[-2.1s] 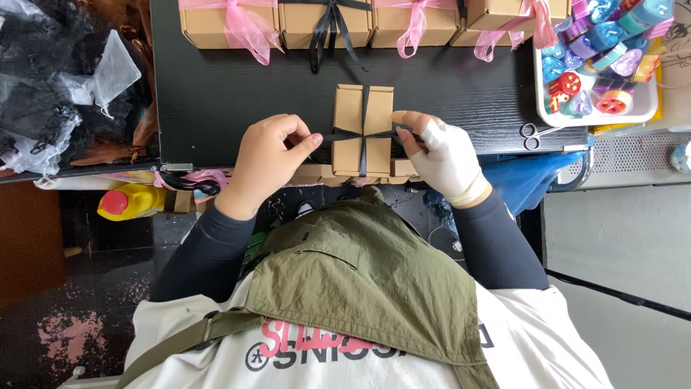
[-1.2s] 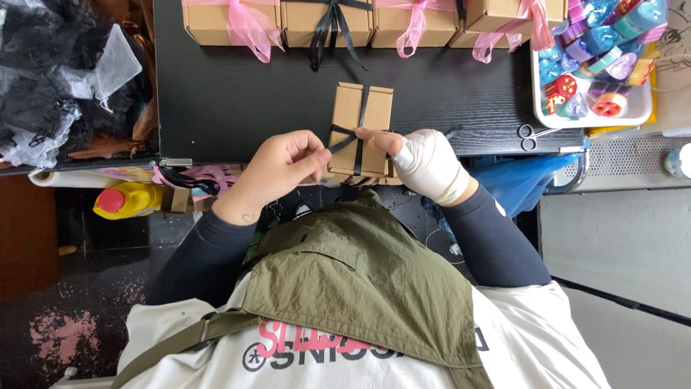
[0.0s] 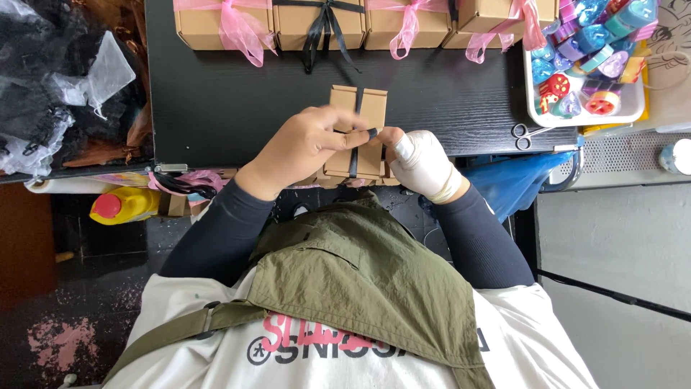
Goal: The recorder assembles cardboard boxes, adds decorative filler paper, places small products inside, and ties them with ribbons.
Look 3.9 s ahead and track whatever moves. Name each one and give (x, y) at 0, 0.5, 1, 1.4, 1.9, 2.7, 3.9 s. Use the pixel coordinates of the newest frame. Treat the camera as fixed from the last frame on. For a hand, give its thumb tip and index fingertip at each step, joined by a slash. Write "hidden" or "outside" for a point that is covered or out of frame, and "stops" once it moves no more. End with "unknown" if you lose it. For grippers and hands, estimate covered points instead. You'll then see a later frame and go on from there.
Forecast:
closed cardboard box with black ribbon: (357, 132) (359, 133) (357, 136) (356, 135) (353, 131) (358, 146) (367, 143)
black ribbon: (367, 134) (364, 138) (357, 136) (366, 136) (368, 144) (363, 155) (370, 147)
left hand: (354, 144)/(372, 138) (363, 144)/(351, 133) (356, 138)/(337, 134) (359, 138)/(355, 115) (360, 144)/(363, 109) (361, 149)/(367, 150) (342, 144)/(320, 90)
right hand: (396, 152)/(375, 127) (395, 148)/(384, 129) (391, 143)/(387, 125) (404, 133)/(418, 98) (373, 109)/(386, 62) (386, 149)/(406, 125) (395, 147)/(419, 121)

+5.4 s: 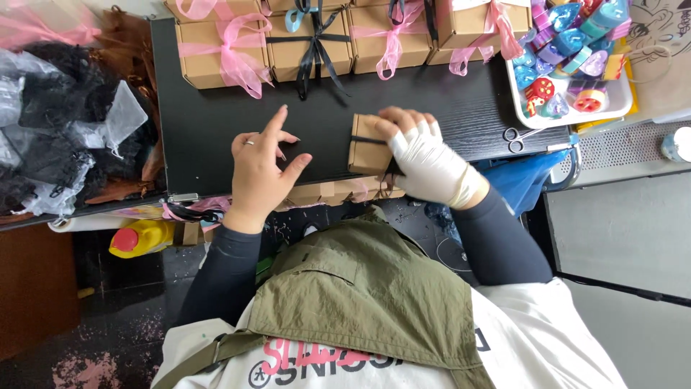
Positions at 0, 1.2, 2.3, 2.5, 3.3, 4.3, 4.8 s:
closed cardboard box with black ribbon: (387, 146) (396, 46) (395, 35) (396, 11) (407, 35) stops
black ribbon: (373, 142) (404, 55) (389, 38) (387, 6) (420, 29) stops
left hand: (311, 156)/(283, 108) (308, 151)/(305, 131) (308, 151)/(304, 133) (308, 150)/(304, 134) (307, 149)/(305, 135) (306, 149)/(305, 138) (307, 151)/(305, 141)
right hand: (388, 179)/(374, 119) (402, 141)/(412, 113) (354, 78)/outside (358, 40)/outside (438, 56)/(520, 11) (392, 193)/(414, 176) (395, 191)/(426, 172)

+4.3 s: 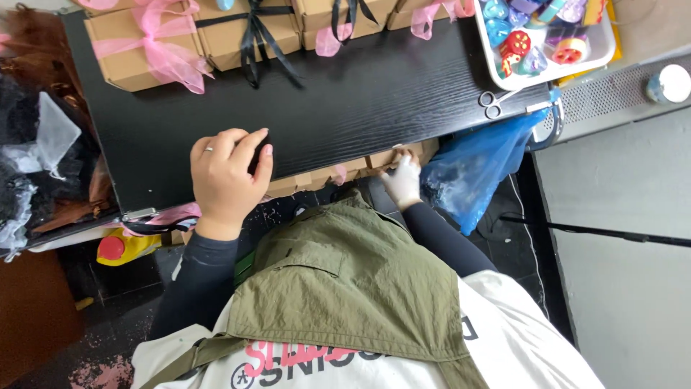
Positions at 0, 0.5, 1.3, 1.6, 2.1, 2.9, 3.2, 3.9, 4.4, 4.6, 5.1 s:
open cardboard box with hinged lid: (397, 157) (409, 150) (389, 138) (351, 123) (304, 105) stops
left hand: (268, 146)/(263, 134) (269, 148)/(265, 138) (344, 227)/(367, 166) (330, 174)/(316, 125) (285, 159)/(266, 146) (392, 203)/(392, 183) (391, 201)/(394, 180) (388, 191)/(391, 167) (389, 192)/(393, 167) (391, 196)/(396, 164) (390, 194)/(386, 186)
right hand: (379, 170)/(399, 147) (382, 167)/(412, 142) (377, 217)/(371, 155) (383, 188)/(401, 132) (444, 171)/(449, 166) (401, 184)/(401, 167) (419, 186)/(420, 176) (422, 165)/(424, 158) (433, 178)/(426, 157) (410, 185)/(411, 158) (420, 193)/(409, 166)

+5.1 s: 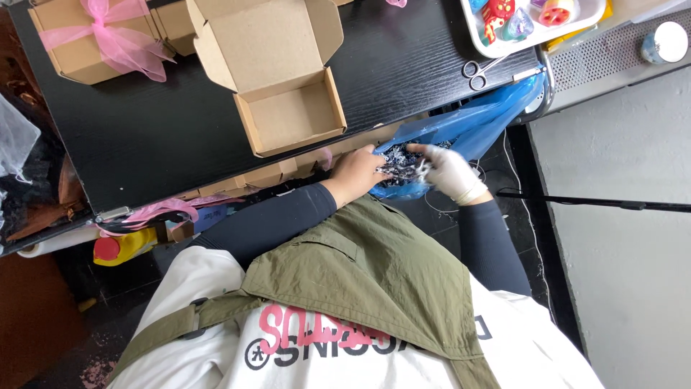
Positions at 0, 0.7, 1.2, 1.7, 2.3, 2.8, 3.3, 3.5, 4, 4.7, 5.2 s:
clump of blue and white shredded paper: (408, 164) (398, 160) (461, 143) (498, 142) (404, 173) (336, 166) (337, 174) (317, 148) (322, 141) (329, 130) (274, 106)
left hand: (388, 176)/(384, 168) (388, 172)/(381, 163) (396, 178)/(382, 173) (389, 184)/(395, 138) (386, 144)/(418, 169) (336, 144)/(336, 115) (319, 159)/(349, 148) (248, 119)/(309, 71) (267, 112)/(303, 80) (333, 141)/(328, 104) (271, 141)/(249, 122)
right hand: (419, 174)/(408, 146) (400, 157)/(403, 141) (472, 133)/(473, 120) (514, 124)/(504, 108) (433, 170)/(425, 152) (354, 174)/(355, 166) (329, 135)/(306, 123) (313, 192)/(298, 180) (301, 155)/(280, 142) (352, 136)/(359, 73) (349, 148)/(355, 107)

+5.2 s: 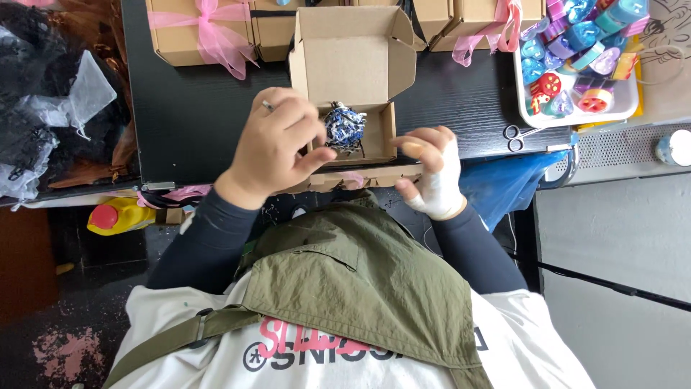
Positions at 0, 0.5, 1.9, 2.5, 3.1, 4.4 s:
clump of blue and white shredded paper: (344, 125) (346, 128) (342, 129) (348, 139) (354, 141) (354, 141)
left hand: (337, 154)/(316, 133) (345, 176)/(323, 149) (331, 178)/(321, 152) (346, 172)/(338, 164) (344, 176)/(333, 144) (341, 171)/(342, 148)
right hand: (395, 175)/(410, 141) (353, 202)/(338, 124) (342, 210)/(343, 111) (354, 203)/(354, 134) (566, 66)/(610, 36) (540, 83)/(560, 56)

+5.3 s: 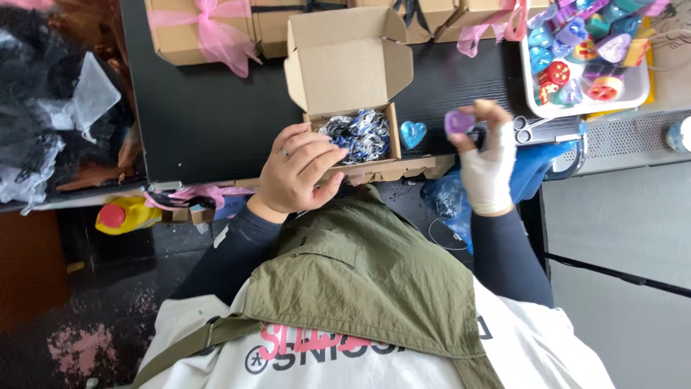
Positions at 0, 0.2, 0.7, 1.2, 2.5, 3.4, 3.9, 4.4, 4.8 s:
purple heart-shaped trinket: (459, 123) (447, 118) (430, 107) stops
white organza pouch: (94, 93) (94, 93) (94, 93) (30, 92) hidden (303, 143) (337, 148) (348, 167) (347, 207)
white organza pouch: hidden hidden hidden hidden hidden (361, 177) (352, 235) (360, 242) (377, 246)
left hand: (343, 171)/(343, 150) (314, 157)/(311, 139) (115, 114)/(103, 103) (14, 106)/(1, 76) (0, 55)/outside (337, 183)/(326, 173) (351, 243)/(358, 220) (363, 240)/(342, 225) (326, 232)/(360, 173)
right hand: (450, 137)/(481, 106) (439, 134)/(453, 110) (445, 121)/(458, 96) (443, 120)/(455, 95) (445, 122)/(450, 100) (371, 190)/(376, 195) (364, 236)/(368, 221) (375, 241)/(382, 234) (375, 247)/(372, 242)

